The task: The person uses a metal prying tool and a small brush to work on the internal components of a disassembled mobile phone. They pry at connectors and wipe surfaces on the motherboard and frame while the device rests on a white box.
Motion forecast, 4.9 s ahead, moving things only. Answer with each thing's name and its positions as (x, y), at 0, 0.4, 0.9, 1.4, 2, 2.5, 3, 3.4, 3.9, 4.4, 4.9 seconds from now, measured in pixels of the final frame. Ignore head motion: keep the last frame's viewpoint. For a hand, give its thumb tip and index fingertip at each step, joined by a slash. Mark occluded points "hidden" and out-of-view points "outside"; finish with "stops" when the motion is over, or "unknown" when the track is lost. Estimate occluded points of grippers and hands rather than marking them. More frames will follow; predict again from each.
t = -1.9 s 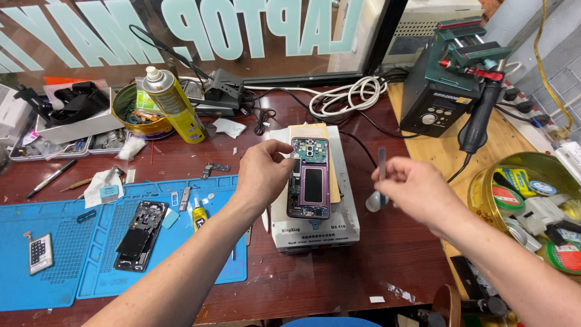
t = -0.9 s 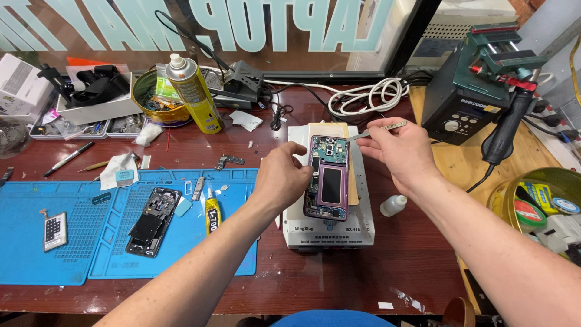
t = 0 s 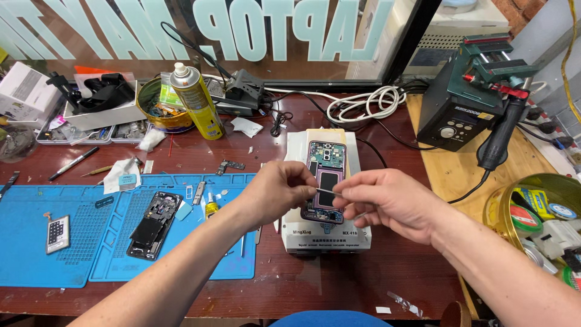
flat metal prying tool: (330, 193) (322, 204) (321, 202) (324, 195) (362, 185) (388, 157) (383, 132) (387, 129) (381, 134) (368, 130) (362, 133)
green phone motherboard: (326, 154) (326, 154) (326, 154) (326, 154) (328, 156) (333, 144) (347, 110) (347, 109) (341, 115) (314, 116) (312, 121)
left hand: (317, 192)/(316, 192) (299, 202)/(294, 182) (300, 202)/(300, 184) (304, 190)/(300, 178) (315, 176)/(314, 178) (318, 172)/(312, 169) (350, 160)/(331, 150) (333, 123)/(336, 130) (321, 115)/(331, 128) (271, 98)/(331, 104) (278, 105)/(333, 98)
right hand: (346, 189)/(336, 191) (334, 211)/(332, 206) (332, 206)/(330, 201) (334, 201)/(331, 195) (368, 193)/(364, 191) (374, 164)/(368, 165) (362, 142)/(359, 144) (371, 149)/(364, 148) (364, 152)/(356, 152) (357, 145)/(346, 147) (353, 148)/(337, 155)

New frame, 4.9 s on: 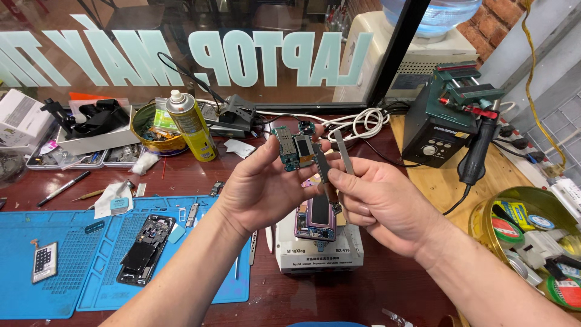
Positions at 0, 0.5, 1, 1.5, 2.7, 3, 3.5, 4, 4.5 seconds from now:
flat metal prying tool: (345, 156) (341, 161) (332, 162) (359, 166) (350, 169) (349, 177) stops
green phone motherboard: (299, 147) (281, 138) (181, 170) (225, 191) (222, 196) stops
left hand: (268, 133)/(317, 126) (250, 123)/(296, 118) (192, 157)/(181, 157) (231, 204)/(216, 187) (292, 208)/(286, 200) (299, 203)/(288, 199) (303, 203)/(290, 199) (298, 208)/(292, 198) (299, 207)/(289, 198)
right hand: (338, 170)/(324, 177) (317, 186)/(312, 178) (320, 171)/(315, 178) (350, 178)/(344, 183) (338, 180)/(338, 179) (332, 189)/(336, 187) stops

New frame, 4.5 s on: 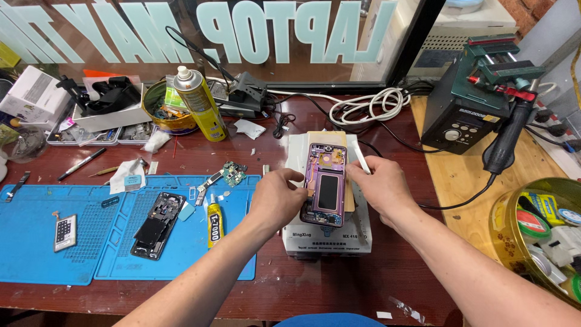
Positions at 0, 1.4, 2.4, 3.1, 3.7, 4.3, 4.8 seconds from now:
flat metal prying tool: (362, 160) (359, 183) (418, 168) (382, 242) (382, 253) stops
purple phone frame: (325, 184) (328, 179) (329, 171) (326, 175) stops
brass precision screwdriver: hidden hidden hidden hidden (355, 185) (365, 159) (364, 145)
left hand: (310, 188)/(300, 178) (309, 209)/(305, 206) (312, 189)/(308, 186) (288, 176)/(287, 178) (293, 186)/(294, 187) (320, 144)/(330, 152) (320, 148)/(324, 157)
right hand: (348, 169)/(351, 171) (348, 200)/(351, 204) (416, 166)/(412, 165) (387, 253)/(390, 247) (346, 192)/(352, 180) (388, 158)/(370, 150) (393, 161)/(366, 142)

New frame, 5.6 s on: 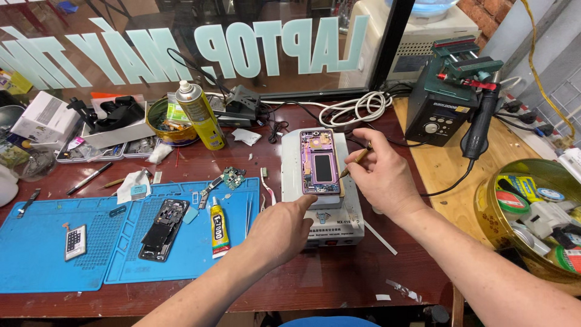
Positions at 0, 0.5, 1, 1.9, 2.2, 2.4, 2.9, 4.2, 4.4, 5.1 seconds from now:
purple phone frame: (320, 162) (316, 161) (315, 160) (319, 161) (316, 161) (315, 162) (315, 161) (319, 162) (319, 162) (348, 159)
brass precision screwdriver: (356, 162) (352, 163) hidden hidden hidden hidden hidden (373, 168) hidden hidden
left hand: (308, 221)/(312, 194) (305, 210)/(308, 197) (308, 202)/(307, 192) (316, 194)/(313, 177) (317, 196)/(312, 184) (310, 202)/(309, 193) (308, 204)/(308, 193) (291, 162)/(289, 165) (287, 162)/(288, 165) (300, 162)/(298, 166)
right hand: (350, 162)/(355, 133) (347, 166)/(352, 138) (326, 168)/(335, 161) (327, 161)/(318, 155) (332, 164)/(325, 158) (332, 164)/(326, 156) (331, 166)/(316, 157) (372, 137)/(364, 131) (340, 163)/(347, 166) (363, 158)/(366, 160)

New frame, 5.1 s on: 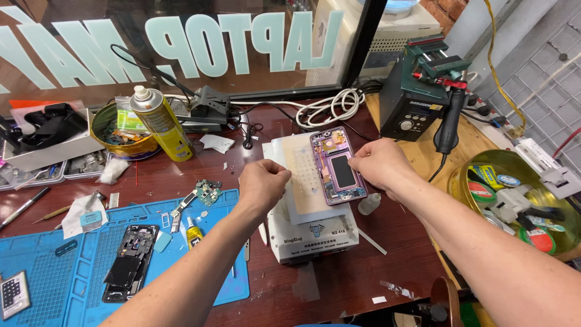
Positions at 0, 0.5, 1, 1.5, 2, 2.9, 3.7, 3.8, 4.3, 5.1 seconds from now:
purple phone frame: (338, 166) (318, 168) (311, 171) stops
brass precision screwdriver: hidden hidden (352, 153) (361, 151) (362, 146) (352, 181) (353, 185) (351, 186) (352, 185) (337, 193)
left hand: (288, 173)/(286, 178) (278, 167)/(277, 167) (272, 158)/(273, 154) (271, 156)/(274, 150) (268, 156)/(263, 150) (306, 200)/(305, 187) (306, 212)/(295, 194) (306, 214)/(297, 195) (310, 210)/(305, 195) (312, 207)/(308, 195)
right hand: (352, 163)/(355, 164) (332, 165)/(337, 167) (346, 155)/(347, 150) (361, 130)/(357, 127) (371, 125)/(368, 120) (349, 172)/(347, 161) (350, 176)/(348, 166) (350, 175)/(347, 166) (346, 176)/(347, 167) (332, 175)/(336, 173)

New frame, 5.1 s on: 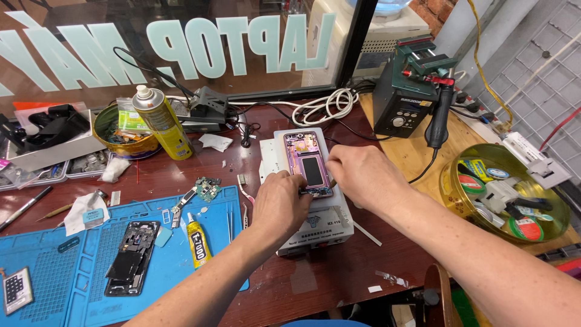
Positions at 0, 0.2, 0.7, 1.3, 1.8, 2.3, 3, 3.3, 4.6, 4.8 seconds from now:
brass precision screwdriver: (332, 183) hidden hidden hidden hidden hidden (340, 162) (343, 164) (352, 161) (354, 164)
left hand: (308, 198)/(304, 187) (308, 198)/(302, 189) (312, 196)/(305, 190) (313, 198)/(303, 189) (315, 199)/(305, 188) (318, 199)/(312, 187) (276, 168)/(275, 165) (260, 156)/(258, 153) (261, 151)/(258, 151) (264, 151)/(258, 152)
right hand: (327, 165)/(331, 164) (327, 174)/(316, 160) (324, 175)/(327, 167) (325, 173)/(315, 163) (326, 171)/(316, 163) (336, 169)/(324, 156) (336, 158)/(332, 142) (337, 160)/(334, 146) (348, 154)/(345, 144) (352, 156)/(348, 147)

